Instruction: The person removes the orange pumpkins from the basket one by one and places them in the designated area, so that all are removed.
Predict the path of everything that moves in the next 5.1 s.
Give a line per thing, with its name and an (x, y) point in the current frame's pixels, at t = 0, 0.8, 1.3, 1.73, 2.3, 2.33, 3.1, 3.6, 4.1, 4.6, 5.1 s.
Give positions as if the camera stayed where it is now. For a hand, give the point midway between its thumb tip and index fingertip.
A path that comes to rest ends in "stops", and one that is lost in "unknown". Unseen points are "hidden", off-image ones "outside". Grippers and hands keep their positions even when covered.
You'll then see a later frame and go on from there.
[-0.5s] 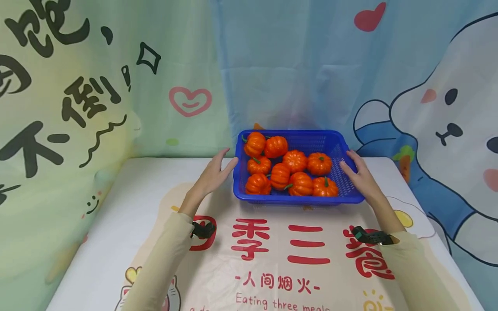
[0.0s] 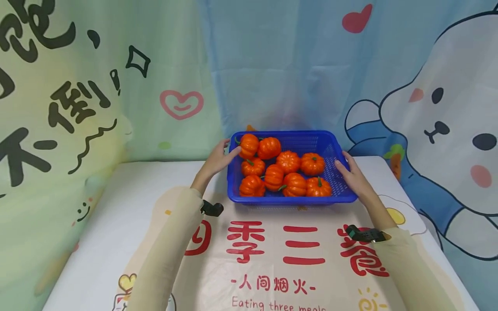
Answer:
small orange pumpkin: (248, 146) (249, 145) (252, 147) (253, 152) (256, 152) (255, 152) (251, 151) (240, 150) (224, 152) (179, 164) (153, 172)
left hand: (242, 144) (252, 143) (258, 141) (258, 142) (265, 151) (265, 151) (261, 149) (247, 149) (230, 151) (186, 163) (161, 169)

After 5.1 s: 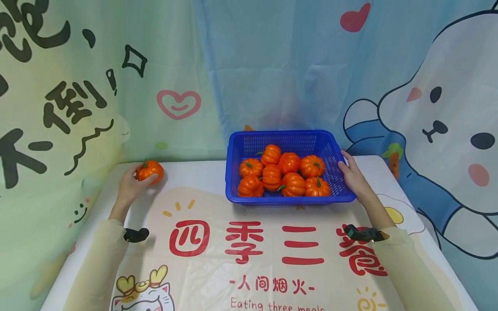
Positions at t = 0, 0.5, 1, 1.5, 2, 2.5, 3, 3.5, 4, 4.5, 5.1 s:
left hand: (159, 169) (157, 174) (157, 174) (180, 182) (215, 203) (236, 212) (267, 194) (303, 159) (315, 160) (322, 163) (318, 165)

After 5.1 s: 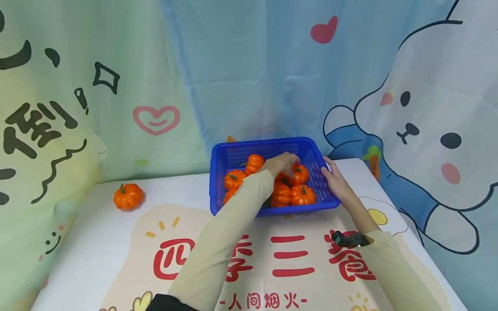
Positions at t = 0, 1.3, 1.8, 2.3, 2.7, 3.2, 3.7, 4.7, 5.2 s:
small orange pumpkin: (298, 175) (299, 166) (270, 161) (207, 173) (176, 194) (164, 188) (160, 191) stops
left hand: (302, 171) (305, 165) (275, 159) (214, 171) (183, 191) (172, 186) (167, 190) (189, 197) (211, 203)

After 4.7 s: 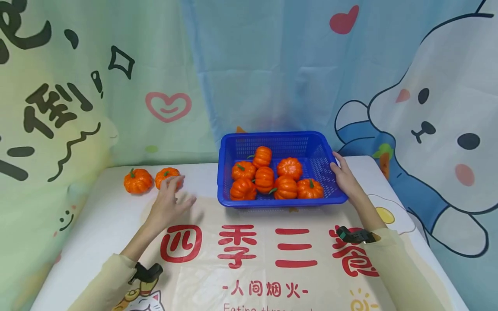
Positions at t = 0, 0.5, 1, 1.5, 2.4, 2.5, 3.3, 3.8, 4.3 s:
small orange pumpkin: (262, 156) (262, 156) (262, 156) (262, 156) (263, 157) (264, 157) (268, 160) (270, 157) (258, 147)
left hand: (197, 186) (218, 193) (221, 189) (232, 168) (269, 149) (270, 150) (277, 155) (280, 153) (265, 145)

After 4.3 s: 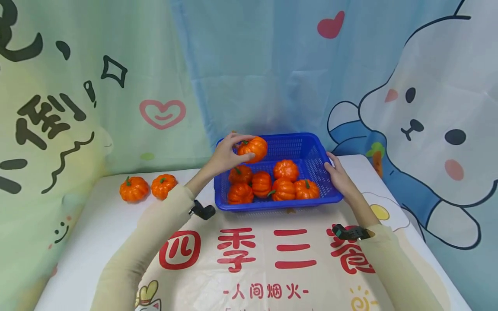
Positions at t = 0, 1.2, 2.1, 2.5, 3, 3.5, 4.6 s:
small orange pumpkin: (253, 149) (197, 186) stops
left hand: (260, 148) (206, 182) (208, 178) (206, 177) (210, 179) (226, 172) (289, 149)

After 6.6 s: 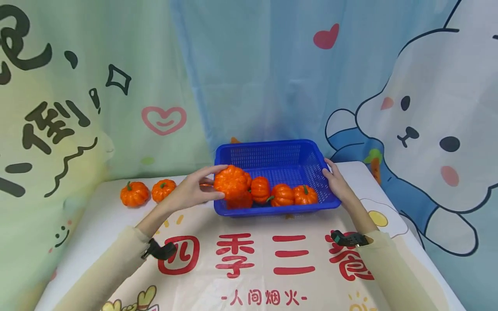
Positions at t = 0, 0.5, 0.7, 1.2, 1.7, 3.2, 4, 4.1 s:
small orange pumpkin: (233, 182) (163, 193) (148, 192) (125, 191) (115, 191) (118, 213) (124, 219) (124, 219)
left hand: (232, 180) (166, 193) (151, 191) (128, 191) (123, 191) (129, 209) (136, 216) (136, 215)

